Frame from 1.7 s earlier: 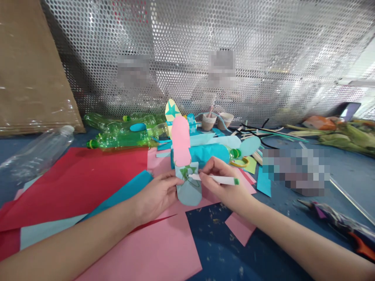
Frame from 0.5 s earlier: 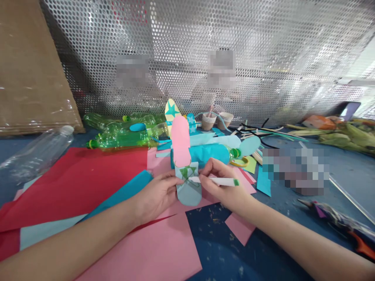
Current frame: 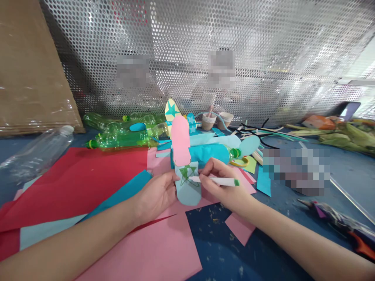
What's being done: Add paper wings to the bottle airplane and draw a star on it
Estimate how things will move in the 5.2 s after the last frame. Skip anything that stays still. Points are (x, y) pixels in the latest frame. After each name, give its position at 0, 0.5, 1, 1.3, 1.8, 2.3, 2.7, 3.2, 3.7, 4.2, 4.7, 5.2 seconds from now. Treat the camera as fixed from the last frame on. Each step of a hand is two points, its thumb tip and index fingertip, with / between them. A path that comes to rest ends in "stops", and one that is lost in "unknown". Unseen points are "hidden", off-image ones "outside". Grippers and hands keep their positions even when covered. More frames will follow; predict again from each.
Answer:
white marker with green end: (213, 180) (213, 181) (213, 179) (213, 180) (213, 179) (214, 176) (214, 175) (217, 174) stops
right hand: (200, 176)/(207, 179) (201, 176)/(207, 179) (200, 174)/(208, 179) (200, 175)/(208, 179) (200, 175)/(208, 179) (201, 172)/(207, 175) (200, 171)/(205, 174) (202, 169)/(209, 173) (203, 170)/(209, 172) (205, 168)/(211, 173) stops

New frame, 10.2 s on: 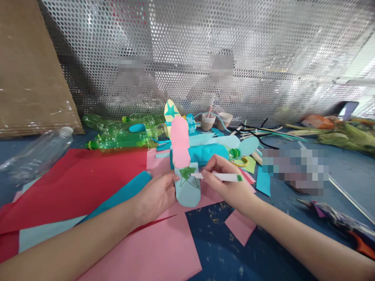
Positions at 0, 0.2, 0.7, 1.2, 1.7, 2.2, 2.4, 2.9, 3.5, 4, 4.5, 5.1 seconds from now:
white marker with green end: (216, 176) (217, 176) (216, 178) (215, 178) (215, 178) (215, 180) (218, 177) (215, 180) (216, 179) (218, 177) (218, 176) (224, 174)
right hand: (202, 172)/(210, 176) (203, 171)/(209, 175) (202, 173)/(209, 177) (201, 174)/(208, 179) (202, 174)/(208, 178) (202, 175)/(209, 179) (204, 173)/(210, 177) (203, 174)/(209, 178) (204, 174)/(210, 178) (204, 172)/(211, 176) (205, 172)/(211, 176) (210, 167)/(217, 172)

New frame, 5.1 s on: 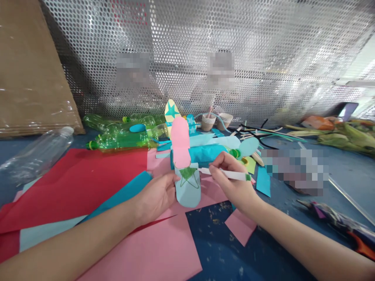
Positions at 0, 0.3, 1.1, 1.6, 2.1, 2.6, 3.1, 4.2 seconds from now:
white marker with green end: (224, 174) (223, 174) (222, 176) (219, 178) (213, 189) (210, 189) stops
right hand: (210, 168)/(218, 173) (209, 169)/(215, 173) (208, 170)/(214, 175) (206, 173)/(212, 177) (199, 182)/(205, 186) (196, 183)/(204, 189) (196, 182)/(203, 188) (196, 182)/(203, 186)

